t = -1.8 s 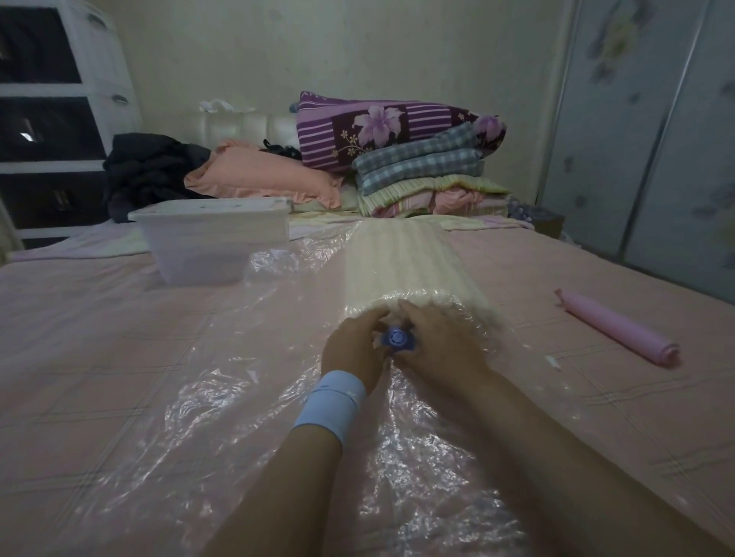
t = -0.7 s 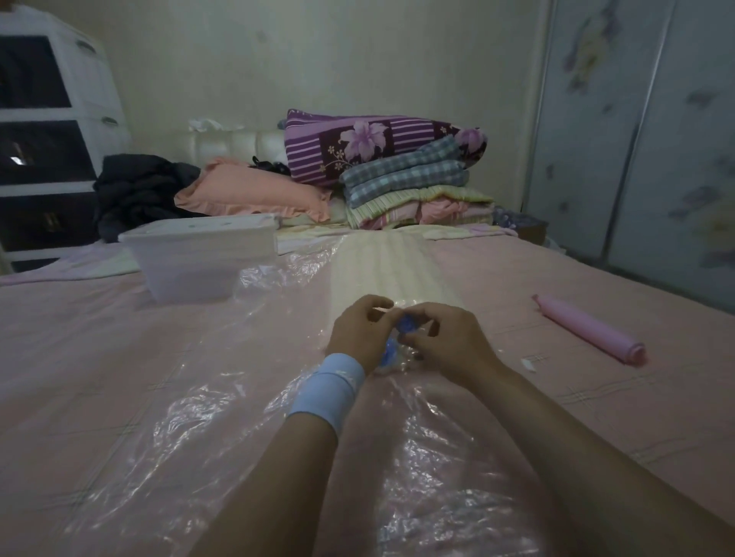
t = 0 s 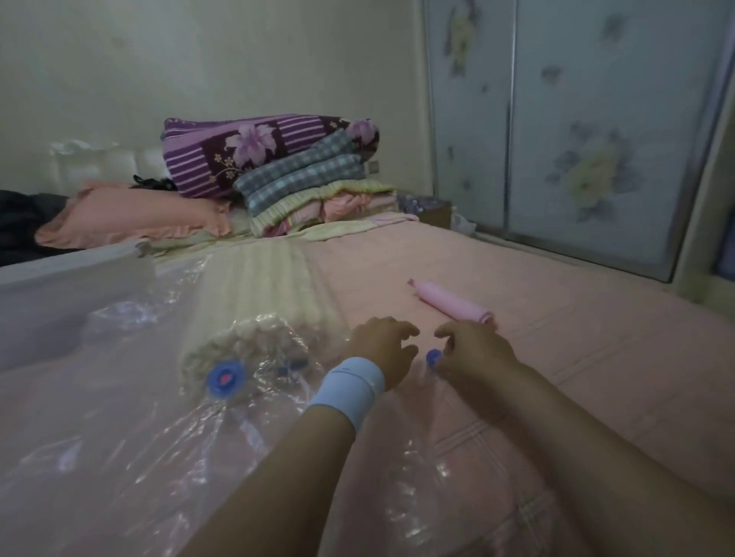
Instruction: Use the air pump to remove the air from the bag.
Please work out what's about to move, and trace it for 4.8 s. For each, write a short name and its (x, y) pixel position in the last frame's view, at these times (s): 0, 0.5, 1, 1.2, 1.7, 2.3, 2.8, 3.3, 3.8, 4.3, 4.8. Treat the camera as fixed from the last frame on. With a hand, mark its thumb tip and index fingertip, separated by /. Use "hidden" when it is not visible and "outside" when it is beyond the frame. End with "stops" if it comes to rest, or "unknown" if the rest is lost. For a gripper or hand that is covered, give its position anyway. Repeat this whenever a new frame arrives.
pink hand air pump: (451, 303) (451, 307) (332, 255) (296, 256) (279, 292) (245, 290) (245, 287) (258, 291) (248, 279) (239, 278) (237, 283)
clear vacuum bag with cream blanket: (218, 385) (218, 385) (218, 385) (218, 385) (201, 412) (205, 404) (202, 402) (199, 399) (191, 399) (184, 403) (179, 406)
left hand: (415, 341)/(418, 325) (442, 329)/(438, 305) (362, 292)/(345, 285) (298, 324)/(285, 288) (171, 367)/(189, 355) (202, 389)/(213, 368) (201, 361)/(206, 355) (200, 362)/(203, 357) (196, 353)/(199, 350) (193, 357)/(196, 352) (193, 358)/(196, 355)
right hand: (436, 361)/(433, 334) (473, 324)/(477, 311) (362, 299)/(377, 293) (290, 340)/(296, 311) (206, 361)/(235, 334) (214, 366)/(229, 334) (197, 348)/(208, 323) (206, 356)/(219, 314) (178, 329)/(219, 297) (176, 337)/(214, 292) (177, 339)/(204, 312)

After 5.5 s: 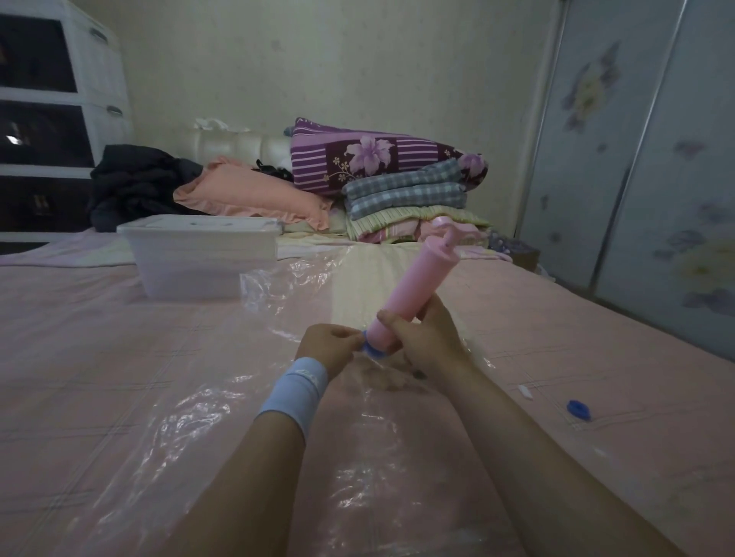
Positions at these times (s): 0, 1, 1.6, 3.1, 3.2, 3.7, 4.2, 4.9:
pink hand air pump: (416, 286) (374, 331) (410, 329) (409, 327) (418, 325) (394, 334) (362, 319) (343, 314)
left hand: (366, 339)/(367, 336) (389, 344)/(372, 304) (422, 350)/(420, 317) (423, 353)/(420, 318) (429, 355)/(425, 314) (387, 355)/(397, 309) (357, 283)/(361, 285) (272, 210)/(278, 209)
right hand: (382, 313)/(403, 294) (360, 377)/(360, 322) (421, 290)/(412, 286) (427, 274)/(403, 252) (466, 207)/(442, 180) (380, 364)/(413, 260) (338, 340)/(347, 310) (325, 336)/(338, 307)

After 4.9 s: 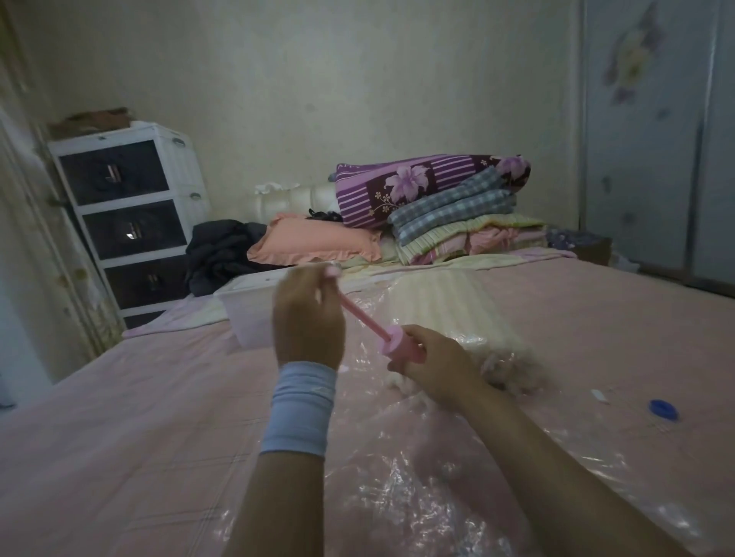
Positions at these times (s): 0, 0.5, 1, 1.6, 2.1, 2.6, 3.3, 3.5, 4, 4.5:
pink hand air pump: (397, 343) (401, 344) (399, 344) (403, 344) (405, 344) (408, 344) (416, 348) (419, 345) (409, 346) (408, 349)
left hand: (329, 274)/(333, 271) (350, 281)/(354, 278) (352, 287)/(358, 280) (328, 257)/(331, 247) (345, 267)/(346, 257) (349, 265)/(350, 253) (396, 304)/(402, 299) (403, 302)/(411, 300) (385, 303)/(391, 293) (367, 288)/(369, 277)
right hand: (387, 364)/(394, 337) (390, 363)/(396, 337) (392, 365)/(398, 336) (395, 366)/(400, 339) (396, 365)/(400, 338) (398, 364)/(403, 336) (403, 363)/(408, 341) (404, 356)/(411, 340) (393, 368)/(411, 341) (395, 371)/(406, 344)

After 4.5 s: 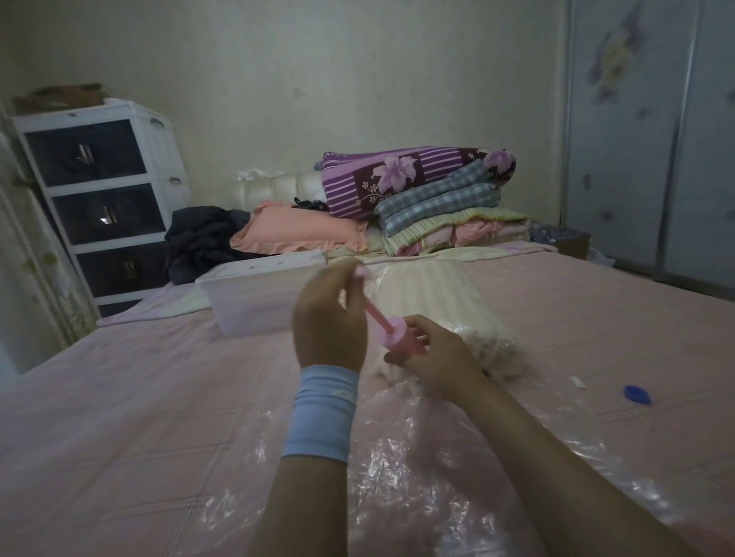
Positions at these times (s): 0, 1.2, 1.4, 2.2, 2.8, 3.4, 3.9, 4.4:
pink hand air pump: (397, 335) (401, 335) (413, 339) (409, 330) (428, 343) (475, 326) (452, 334) (458, 337)
left hand: (359, 273)/(361, 262) (346, 248)/(347, 238) (402, 315)/(409, 315) (357, 228)/(357, 218) (423, 328)/(418, 293) (489, 344)/(486, 314) (470, 347)/(468, 325) (482, 355)/(473, 330)
right hand: (384, 357)/(395, 331) (388, 358)/(397, 327) (396, 339)/(397, 328) (398, 352)/(402, 326) (411, 345)/(418, 313) (481, 302)/(467, 299) (460, 321)/(437, 310) (467, 325)/(445, 316)

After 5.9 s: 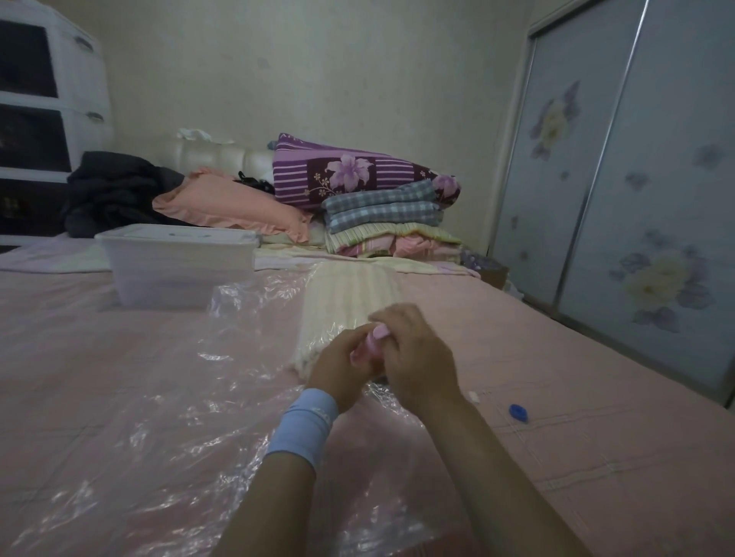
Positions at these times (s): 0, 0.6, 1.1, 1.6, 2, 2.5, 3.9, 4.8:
left hand: (386, 357)/(387, 337) (385, 355)/(385, 339) (385, 359)/(384, 336) (382, 356)/(385, 341) (382, 359)/(384, 336) (383, 361)/(384, 334) (381, 356)/(380, 327) (371, 355)/(383, 332)
right hand: (386, 329)/(370, 316) (381, 319)/(370, 318) (386, 333)/(369, 320) (382, 337)/(364, 325) (386, 311)/(368, 294) (393, 304)/(374, 282) (420, 244)/(403, 224) (359, 348)/(355, 304)

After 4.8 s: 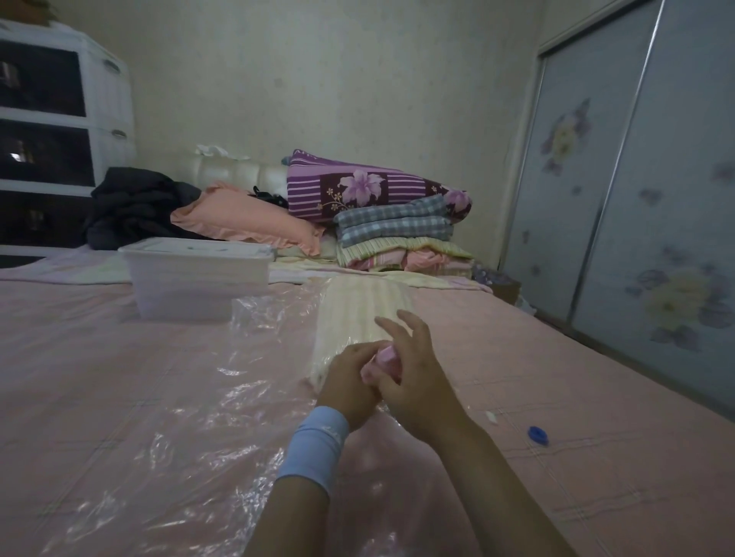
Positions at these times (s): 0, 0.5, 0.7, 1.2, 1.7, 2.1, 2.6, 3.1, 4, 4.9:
pink hand air pump: (382, 365) (358, 363) (335, 346) (309, 349) (316, 352) (315, 354) (316, 354) (316, 355) (319, 355) (324, 359)
left hand: (389, 373)/(401, 350) (369, 331)/(363, 323) (333, 309)/(335, 314) (295, 325)/(305, 328) (301, 321)/(313, 323) (247, 270)/(253, 257) (237, 261)/(240, 246) (232, 264)/(240, 249) (279, 306)/(293, 290) (308, 335)/(322, 329)
right hand: (379, 366)/(375, 322) (337, 361)/(346, 343) (318, 364)/(329, 340) (295, 367)/(306, 343) (299, 369)/(315, 344) (300, 373)/(315, 346) (301, 372)/(315, 346) (300, 374)/(316, 348) (300, 374)/(318, 350) (301, 377)/(323, 352)

